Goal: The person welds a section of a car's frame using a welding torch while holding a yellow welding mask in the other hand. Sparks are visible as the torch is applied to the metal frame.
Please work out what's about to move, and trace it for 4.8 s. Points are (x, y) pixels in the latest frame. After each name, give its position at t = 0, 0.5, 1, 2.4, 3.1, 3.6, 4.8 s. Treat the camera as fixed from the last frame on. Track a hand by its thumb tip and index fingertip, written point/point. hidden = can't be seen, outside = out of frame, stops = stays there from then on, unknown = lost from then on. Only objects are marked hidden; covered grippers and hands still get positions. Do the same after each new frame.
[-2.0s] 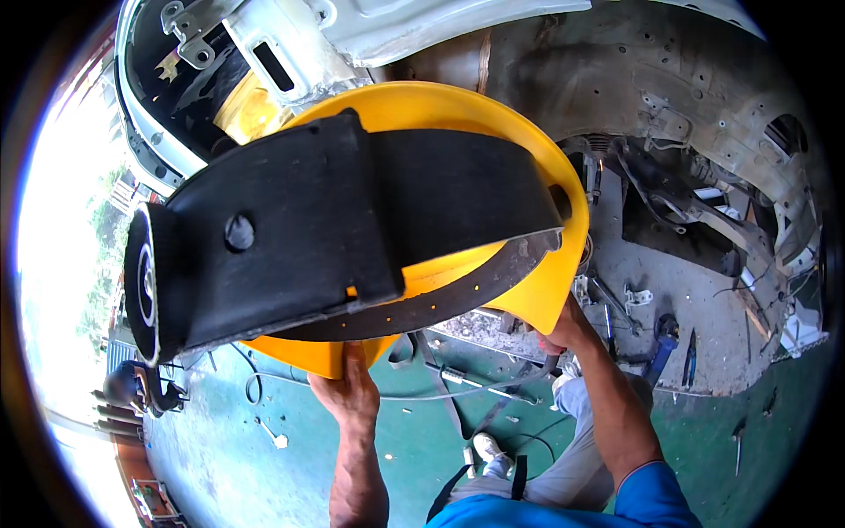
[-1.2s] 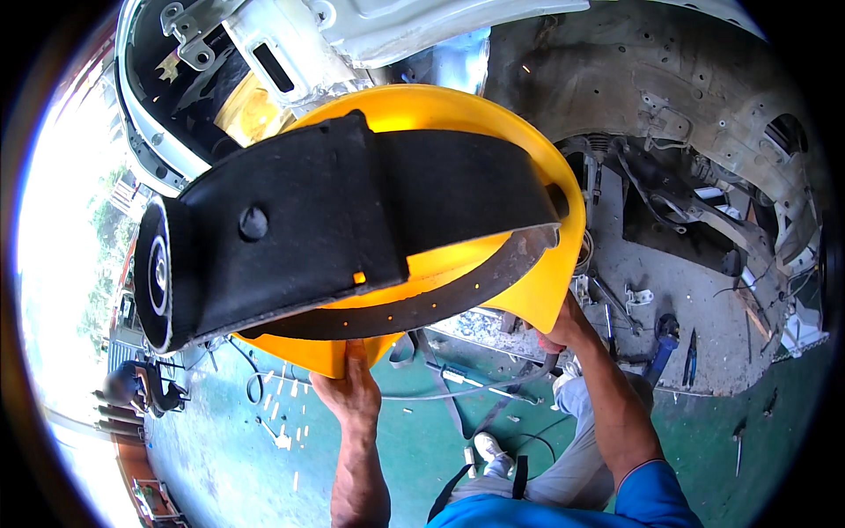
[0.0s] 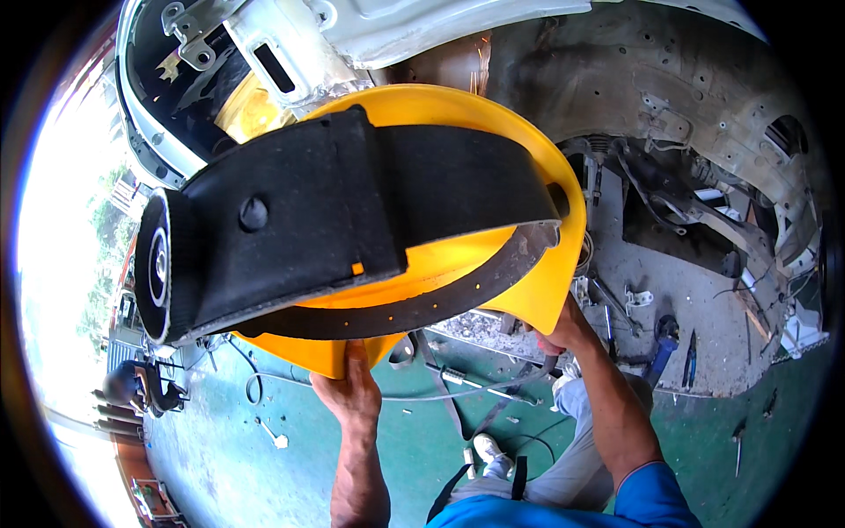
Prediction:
yellow welding mask: (399, 230) (399, 229) (394, 231) (307, 288) (336, 270) (386, 241) (377, 238)
welding torch: (549, 345) (550, 345) (550, 345) (506, 254) (504, 258) (542, 350) (544, 347)
left hand: (353, 339)/(350, 329) (355, 339)/(350, 330) (354, 338)/(348, 331) (320, 370)/(315, 362) (333, 359)/(329, 353) (353, 347)/(348, 340) (351, 344)/(346, 336)

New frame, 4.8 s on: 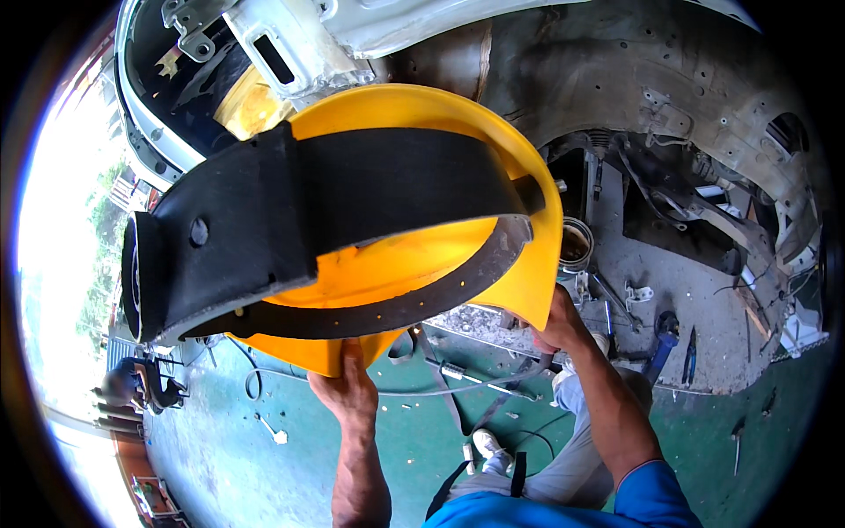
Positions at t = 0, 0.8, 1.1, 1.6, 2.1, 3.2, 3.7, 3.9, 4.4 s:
yellow welding mask: (376, 230) (300, 295) (327, 272) (376, 229) stops
welding torch: (544, 341) (493, 252) (494, 252) hidden hidden hidden hidden hidden hidden
left hand: (350, 337)/(344, 329) (312, 372)/(309, 366) (324, 359)/(322, 354) (340, 340)/(334, 332) (343, 336)/(339, 328) (348, 335)/(344, 328) unknown
right hand: (511, 306)/(516, 290) (496, 315)/(507, 303) stops

